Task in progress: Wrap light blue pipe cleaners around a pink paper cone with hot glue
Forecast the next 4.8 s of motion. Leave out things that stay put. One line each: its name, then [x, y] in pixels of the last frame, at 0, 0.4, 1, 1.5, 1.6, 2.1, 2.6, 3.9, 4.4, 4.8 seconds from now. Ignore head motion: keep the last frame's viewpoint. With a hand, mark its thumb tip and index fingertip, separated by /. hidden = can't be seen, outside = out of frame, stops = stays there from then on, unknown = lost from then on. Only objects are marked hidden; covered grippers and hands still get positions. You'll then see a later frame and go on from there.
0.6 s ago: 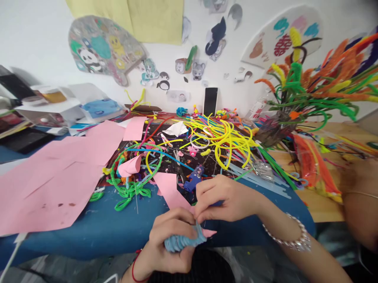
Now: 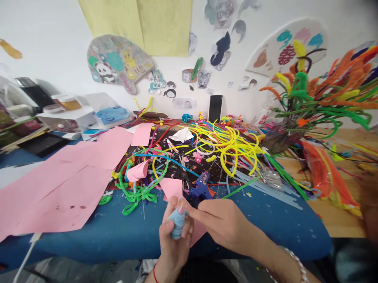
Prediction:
pink paper cone wrapped in light blue pipe cleaner: [177, 221] [177, 222] [186, 224] [202, 221] [204, 222] [208, 233] [204, 236] [202, 241] [198, 224] [197, 229]
left hand: [174, 216]/[179, 210] [171, 212]/[181, 210] [190, 225]/[186, 243] [195, 236]/[203, 235] [201, 236]/[204, 229] [220, 254]/[206, 218] [215, 258]/[201, 222] [213, 257]/[199, 226] [193, 233]/[199, 213] [193, 234]/[200, 222]
right hand: [200, 217]/[184, 206] [199, 237]/[183, 225] [199, 232]/[197, 228] [205, 226]/[204, 221] [207, 224]/[201, 214] [207, 232]/[198, 216] [202, 238]/[193, 221] [200, 241]/[192, 234] [198, 230]/[196, 220] [216, 235]/[208, 233]

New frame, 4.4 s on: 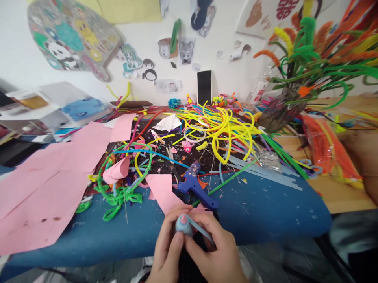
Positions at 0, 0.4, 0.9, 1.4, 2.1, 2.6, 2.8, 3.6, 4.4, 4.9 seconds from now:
pink paper cone wrapped in light blue pipe cleaner: [184, 226] [179, 236] [179, 240] [192, 232] [188, 240] [193, 251] [193, 256] [193, 249] [190, 252] [197, 248]
left hand: [176, 237]/[184, 213] [175, 240]/[183, 225] [186, 236]/[182, 231] [184, 249]/[195, 246] [193, 240]/[192, 231] [196, 254]/[192, 250] [195, 268]/[202, 238] [190, 254]/[196, 257] [198, 248]/[199, 246] [197, 253]/[206, 245]
right hand: [183, 232]/[181, 220] [201, 240]/[190, 241] [206, 244]/[192, 238] [193, 237]/[192, 239] [205, 245]/[196, 238] [198, 246]/[195, 246] [201, 251]/[197, 248] [200, 250]/[194, 244] unknown

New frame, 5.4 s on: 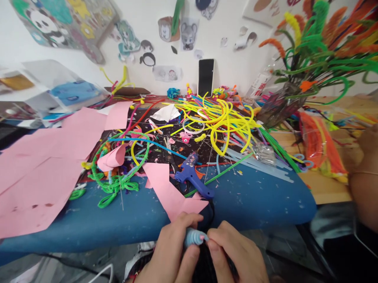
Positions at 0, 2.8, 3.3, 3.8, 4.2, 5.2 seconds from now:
pink paper cone wrapped in light blue pipe cleaner: [194, 237] [195, 237] [199, 240] [194, 254] [196, 244] [203, 236]
left hand: [196, 242]/[202, 223] [193, 235]/[201, 232] [194, 240]/[204, 239] [202, 271]/[197, 259] [198, 248]/[204, 252] [192, 235]/[200, 237]
right hand: [214, 239]/[205, 245] [214, 239]/[207, 254] [215, 240]/[209, 256] unknown

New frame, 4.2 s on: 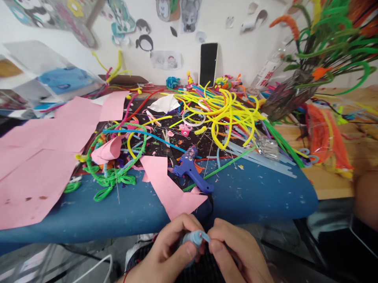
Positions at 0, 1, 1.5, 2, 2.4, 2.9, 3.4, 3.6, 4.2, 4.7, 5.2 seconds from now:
pink paper cone wrapped in light blue pipe cleaner: [193, 241] [201, 232] [193, 236] [192, 239] [189, 239] [192, 236] [186, 231] [184, 228] [167, 203] [154, 178] [169, 174]
left hand: [195, 244]/[201, 249] [189, 231]/[197, 233] [193, 251]/[194, 208] [203, 253]/[203, 244] [200, 232]/[195, 240] [183, 246]/[190, 251] [196, 241]/[188, 206] [190, 234]/[192, 211] [176, 201]/[180, 199] [163, 155]/[173, 157] [158, 151]/[167, 158]

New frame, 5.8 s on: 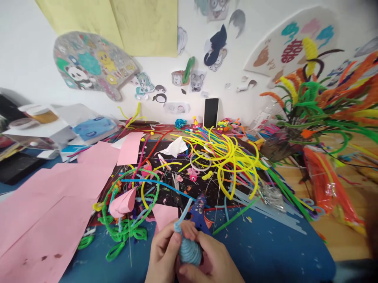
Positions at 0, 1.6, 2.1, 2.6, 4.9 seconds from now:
pink paper cone wrapped in light blue pipe cleaner: [188, 247] hidden [131, 269] [110, 274] [96, 259]

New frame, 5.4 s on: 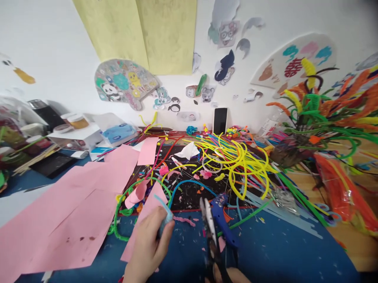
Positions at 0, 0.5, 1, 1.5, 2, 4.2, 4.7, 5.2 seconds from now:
pink paper cone wrapped in light blue pipe cleaner: [165, 222] [178, 219] [182, 216] [196, 224] [191, 219] hidden hidden [168, 217]
black-handled scissors: [211, 245] [226, 243] [226, 221] [223, 217] [219, 212] [215, 171] stops
left hand: [171, 219]/[172, 224] [183, 218]/[188, 212] [188, 212]/[191, 197] [200, 217]/[203, 201] [195, 212]/[198, 201] unknown

